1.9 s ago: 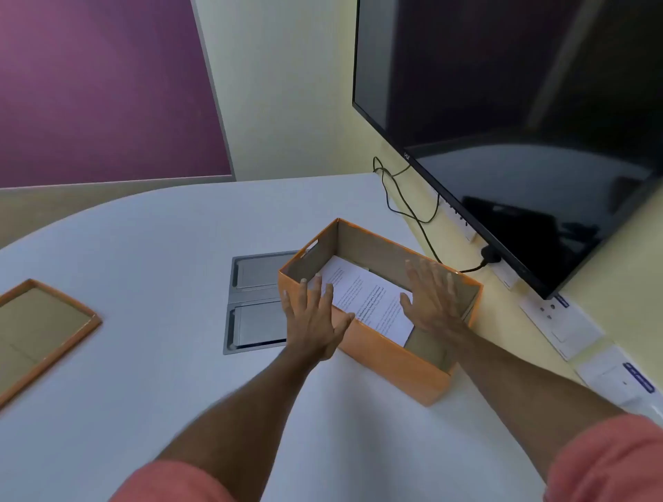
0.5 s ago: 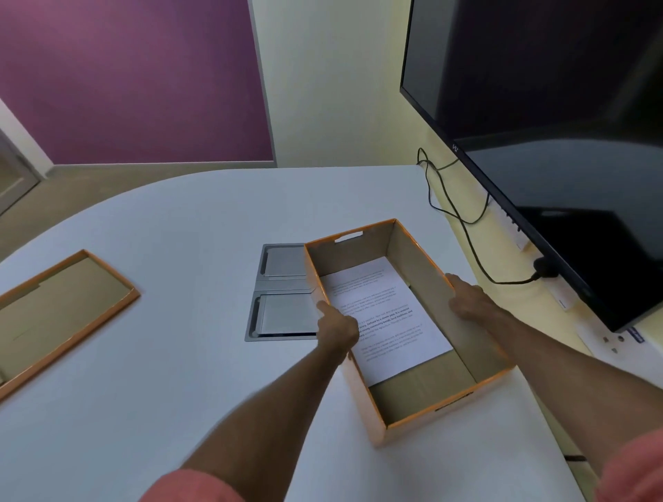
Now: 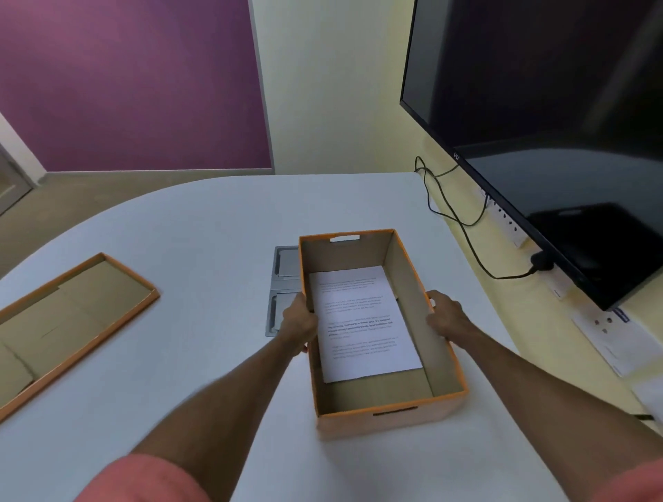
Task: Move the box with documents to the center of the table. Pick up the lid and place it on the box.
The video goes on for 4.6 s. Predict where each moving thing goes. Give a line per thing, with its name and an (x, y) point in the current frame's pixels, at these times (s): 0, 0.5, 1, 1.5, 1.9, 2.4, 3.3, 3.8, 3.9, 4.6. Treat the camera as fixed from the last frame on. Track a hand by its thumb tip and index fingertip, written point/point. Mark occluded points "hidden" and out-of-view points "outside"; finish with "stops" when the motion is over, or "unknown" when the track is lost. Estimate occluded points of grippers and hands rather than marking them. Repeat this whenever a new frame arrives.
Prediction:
orange cardboard box with documents: (375, 331) (295, 377) (284, 408) (280, 407) (284, 423) stops
orange box lid: (60, 329) (60, 329) (60, 329) (60, 329) (60, 329) (60, 329) (89, 335) (107, 342) (109, 345) (123, 344)
left hand: (313, 308)/(311, 300) (212, 365)/(211, 346) (180, 415)/(185, 383) (180, 394)/(171, 364) (93, 388)/(75, 346) outside outside (41, 393)/(30, 370) (41, 391)/(33, 370) (3, 374)/outside
right hand: (428, 319)/(421, 300) (351, 379)/(355, 350) (331, 418)/(335, 389) (287, 381)/(315, 347) (174, 365)/(207, 319) (27, 348)/(67, 302) (8, 382)/(34, 351) (55, 386)/(71, 357) (55, 387)/(77, 357) (109, 361)/(131, 344)

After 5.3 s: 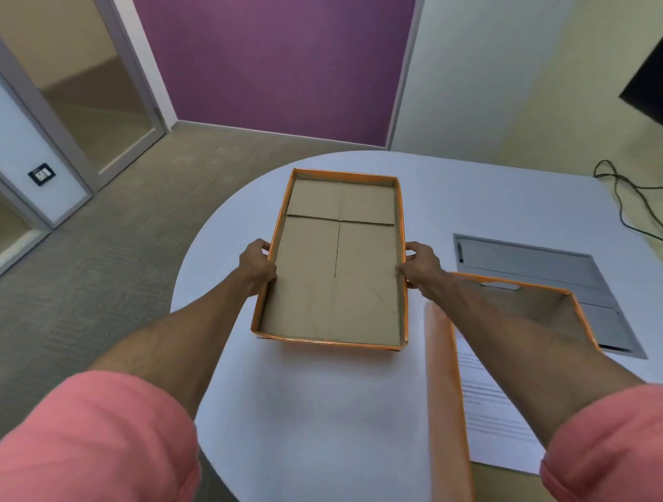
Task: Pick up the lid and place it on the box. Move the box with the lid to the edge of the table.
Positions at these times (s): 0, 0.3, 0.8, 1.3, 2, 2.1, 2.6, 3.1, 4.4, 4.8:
orange box lid: (337, 256) (388, 267) (469, 308) (577, 291) (548, 265) (550, 266) (544, 316) (531, 358) (546, 415) (541, 413)
left hand: (272, 277)/(272, 255) (322, 291)/(321, 265) (437, 287)/(422, 264) (627, 236)/(580, 216) (505, 244)/(473, 262) (492, 245)/(456, 260) (473, 289)/(454, 287) (472, 334)/(458, 327) (510, 415)/(459, 382) (497, 414)/(451, 379)
right hand: (403, 273)/(398, 252) (468, 289)/(460, 265) (542, 350)/(529, 337) (620, 152)/(587, 193) outside/(656, 198) outside (645, 292)/(630, 299) (604, 344)/(591, 339) (617, 431)/(629, 400) (612, 434)/(627, 403)

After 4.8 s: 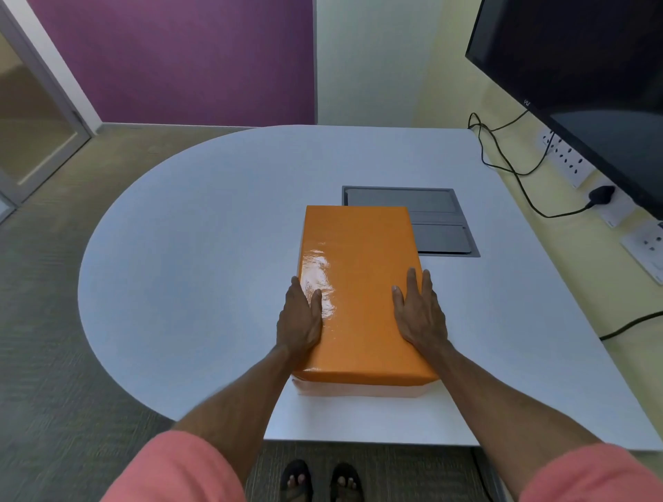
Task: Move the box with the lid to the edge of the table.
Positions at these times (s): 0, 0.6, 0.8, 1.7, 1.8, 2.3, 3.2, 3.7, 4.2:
orange cardboard box with documents: (363, 389) (363, 389) (363, 389) (358, 387) (359, 388) (418, 394) (593, 441) (612, 447) (616, 446)
orange box lid: (362, 290) (363, 291) (363, 291) (363, 294) (364, 294) (421, 296) (582, 332) (597, 335) (598, 335)
left hand: (319, 291)/(296, 278) (343, 256)/(320, 235) (345, 255)/(326, 237) (317, 276)/(303, 269) (318, 280)/(306, 269) (379, 280)/(359, 268) (529, 312)/(500, 296) (545, 321)/(517, 305) (554, 320)/(521, 305)
right hand: (396, 288)/(414, 269) (371, 252)/(391, 230) (369, 254)/(388, 233) (395, 282)/(418, 278) (397, 284)/(416, 279) (466, 288)/(476, 279) (642, 328)/(639, 314) (661, 329)/(659, 310) outside

